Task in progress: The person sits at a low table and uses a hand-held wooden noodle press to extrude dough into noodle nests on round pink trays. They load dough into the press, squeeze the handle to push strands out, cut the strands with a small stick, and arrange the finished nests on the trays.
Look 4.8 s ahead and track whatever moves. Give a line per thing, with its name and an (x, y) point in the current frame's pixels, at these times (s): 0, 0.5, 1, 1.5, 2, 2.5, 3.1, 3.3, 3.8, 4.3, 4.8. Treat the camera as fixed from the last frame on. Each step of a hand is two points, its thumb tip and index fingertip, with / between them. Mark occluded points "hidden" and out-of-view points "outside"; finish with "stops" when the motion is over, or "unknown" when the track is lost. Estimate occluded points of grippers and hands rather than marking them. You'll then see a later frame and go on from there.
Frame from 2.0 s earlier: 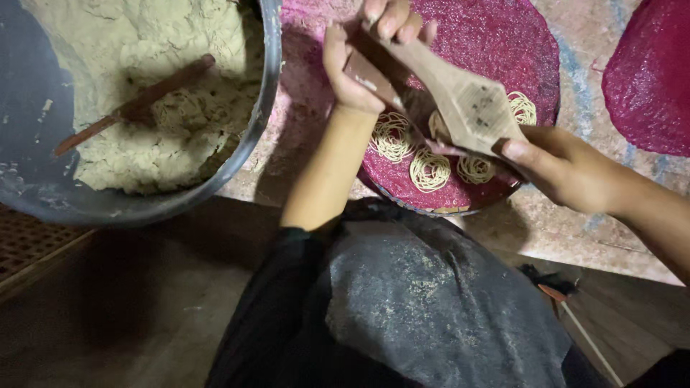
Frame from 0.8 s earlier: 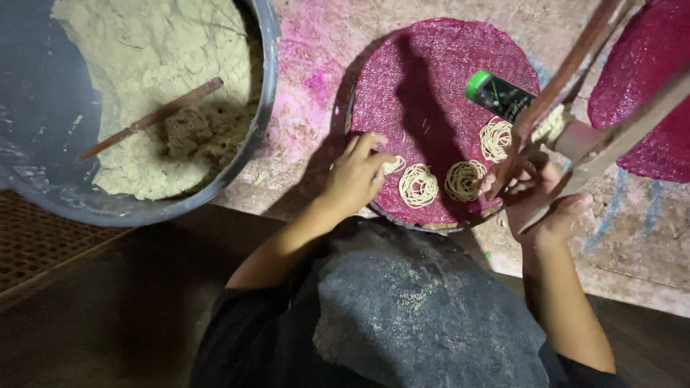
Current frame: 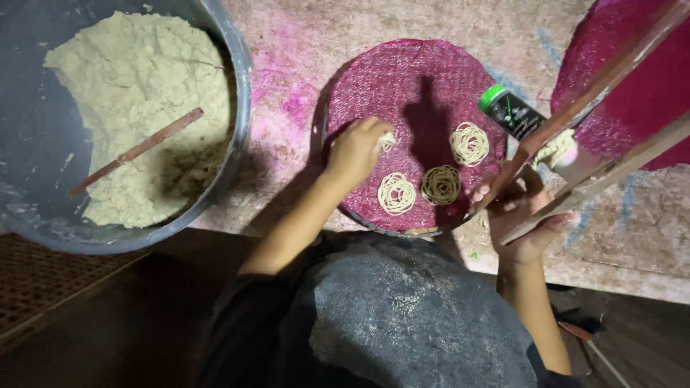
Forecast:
wooden noodle press: (566, 156) (579, 161) (514, 156) (515, 164) (423, 166) (384, 146) (399, 136) (388, 122) (399, 124) (400, 132) (394, 84)
left hand: (380, 146)/(390, 128) (161, 129)/(137, 110) (497, 255)/(504, 212) (511, 254)/(487, 225) (288, 88)/(368, 52) (276, 99)/(296, 96) (274, 82)/(301, 86) (268, 56)/(305, 54) (347, 154)/(344, 118) (267, 59)/(317, 50) (279, 18)/(304, 40)
right hand: (579, 226)/(512, 177) (520, 216)/(514, 218) (486, 255)/(484, 261) (485, 260)/(485, 274) (479, 182)/(436, 185) (425, 166)/(429, 164) (432, 155)/(447, 166) (426, 146)/(428, 141) (430, 150)/(427, 142) (442, 132)/(436, 171) (426, 97)/(435, 112)

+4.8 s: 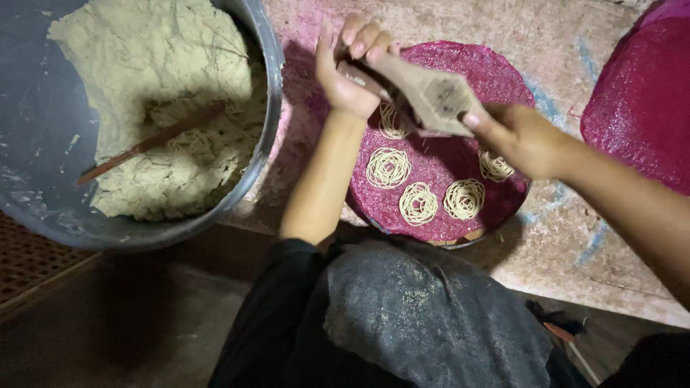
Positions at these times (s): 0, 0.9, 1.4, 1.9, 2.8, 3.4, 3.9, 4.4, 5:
wooden noodle press: (433, 99) (437, 72) (454, 146) (480, 153) (499, 127) (516, 139) (528, 135) (588, 131) (357, 145)
left hand: (318, 17)/(342, 43) (382, 56)/(397, 66) (360, 65)/(405, 58) (396, 58)/(421, 92) (442, 73)/(469, 99) (495, 32)/(492, 66) (488, 79)/(482, 89) (527, 187)/(537, 131) (312, 316)/(288, 306)
right hand: (465, 115)/(468, 128) (472, 92)/(469, 103) (501, 156)/(486, 187) (513, 175)/(511, 172) (533, 153)/(527, 162) (548, 160)/(535, 189) (556, 164)/(539, 186) (600, 173)/(538, 189) (380, 190)/(365, 242)

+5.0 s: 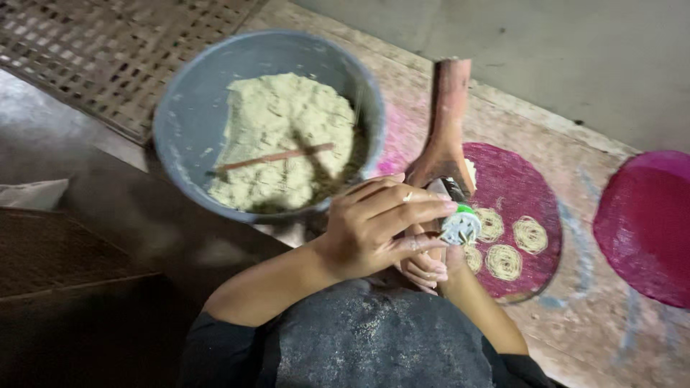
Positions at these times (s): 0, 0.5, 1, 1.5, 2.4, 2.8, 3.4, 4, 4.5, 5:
wooden noodle press: (444, 178) (322, 169) (266, 233) (286, 190) (227, 152) (178, 163) (158, 151) (171, 150) stops
thin cleaning stick: (358, 116) (358, 116) (358, 116) (358, 116) (358, 116) (368, 104) (321, 177) (184, 191) stops
left hand: (441, 240)/(448, 204) (289, 208)/(288, 175) (254, 208)/(274, 207) (267, 224)/(281, 225) (229, 188)/(234, 184) (185, 159)/(175, 144) (145, 150)/(113, 129) (152, 149)/(120, 128) (156, 146)/(120, 125) (160, 145)/(122, 123)
right hand: (455, 215)/(436, 257) (337, 212)/(345, 194) (316, 242)/(332, 219) (355, 119)/(345, 116) (344, 103)/(319, 68) (369, 94)/(370, 86) (324, 163)/(324, 155) (213, 202)/(208, 190) (199, 207)/(189, 190) (200, 210)/(189, 194)

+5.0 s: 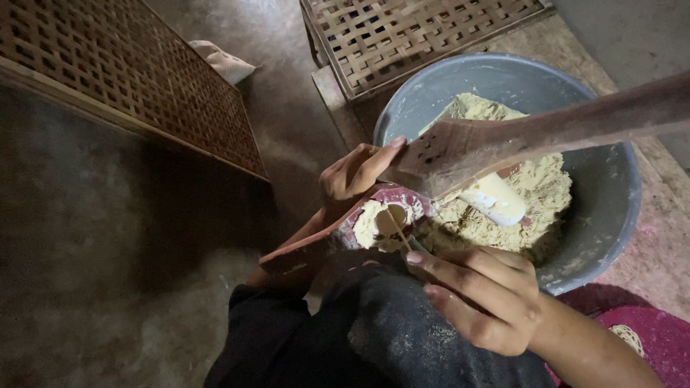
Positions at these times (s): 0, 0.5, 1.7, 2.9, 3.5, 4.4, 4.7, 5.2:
wooden noodle press: (416, 185) (416, 185) (415, 185) (417, 176) (422, 180) (422, 184) (420, 183) (401, 180)
thin cleaning stick: (401, 233) (400, 232) (400, 226) (405, 221) (411, 227) (408, 230) (407, 228) (387, 227)
left hand: (405, 168)/(399, 139) (403, 161)/(399, 138) (406, 172)/(400, 137) (412, 172)/(407, 143) (415, 180)/(409, 142) (419, 185)/(406, 146) (415, 183)/(404, 144) (400, 177)/(383, 135)
right hand: (424, 286)/(440, 282) (420, 288)/(438, 284) (420, 284)/(435, 279) (421, 267)/(440, 269) (427, 278)/(445, 276) (425, 284)/(445, 286) (421, 279)/(440, 282) (407, 280)/(423, 283)

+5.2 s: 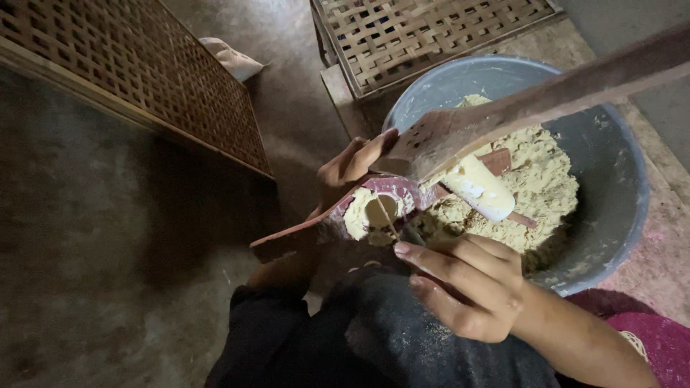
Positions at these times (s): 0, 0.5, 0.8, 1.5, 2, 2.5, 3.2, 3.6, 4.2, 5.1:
wooden noodle press: (404, 176) (404, 175) (403, 177) (408, 177) (410, 177) (410, 178) (409, 179) (411, 181) (413, 183) (325, 143)
thin cleaning stick: (389, 221) (388, 219) (390, 222) (391, 221) (392, 226) (391, 225) (390, 225) (395, 228) (399, 228) (559, 224)
left hand: (403, 173)/(388, 128) (404, 176)/(388, 132) (402, 175)/(388, 132) (404, 174)/(395, 136) (405, 171)/(399, 136) (405, 169)/(400, 137) (401, 167)/(399, 140) (399, 164)/(398, 140) (396, 164)/(397, 143) (349, 172)/(356, 163)
right hand: (407, 276)/(424, 278) (402, 276)/(422, 278) (407, 277)/(428, 280) (406, 273)/(424, 279) (409, 277)/(430, 283) (410, 284)/(428, 281) (410, 281)/(428, 285) (410, 282)/(434, 290) (421, 288)/(441, 291) (599, 234)/(615, 227)

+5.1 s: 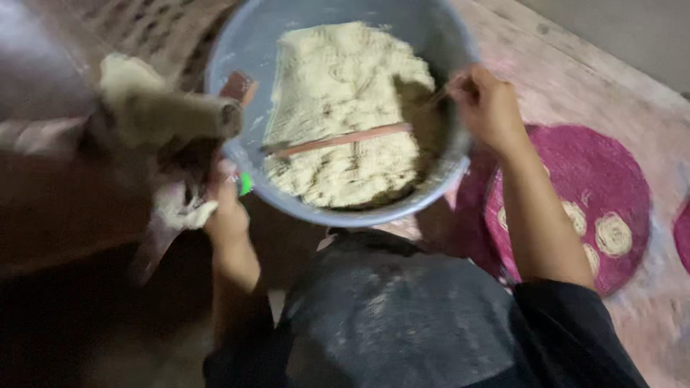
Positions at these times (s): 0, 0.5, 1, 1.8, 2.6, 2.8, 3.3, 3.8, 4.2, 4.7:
wooden noodle press: (178, 162) (194, 154) (192, 147) (202, 142) (255, 143) (260, 144) (261, 142) (269, 145) (259, 132) (260, 134)
thin cleaning stick: (433, 99) hidden hidden hidden (453, 84) stops
noodle nest: (574, 219) (574, 219) (570, 224) (611, 192) (477, 98) (453, 97) hidden hidden hidden hidden
left hand: (227, 173)/(226, 160) (228, 166)/(223, 140) (218, 163)/(205, 138) (236, 167)/(219, 143) (281, 164)/(242, 138) (286, 165)/(256, 140) (287, 162)/(257, 133) (294, 169)/(282, 153) (288, 154)/(280, 138) (288, 160)/(281, 147)
right hand: (463, 89)/(470, 76) (554, 207)/(571, 188) (539, 234)/(546, 221) (576, 191)/(598, 177) (457, 136)/(462, 103) (447, 131)/(448, 114) (436, 138)/(433, 135) (515, 140)/(493, 125) (418, 129)/(403, 110) (417, 158)/(392, 140)

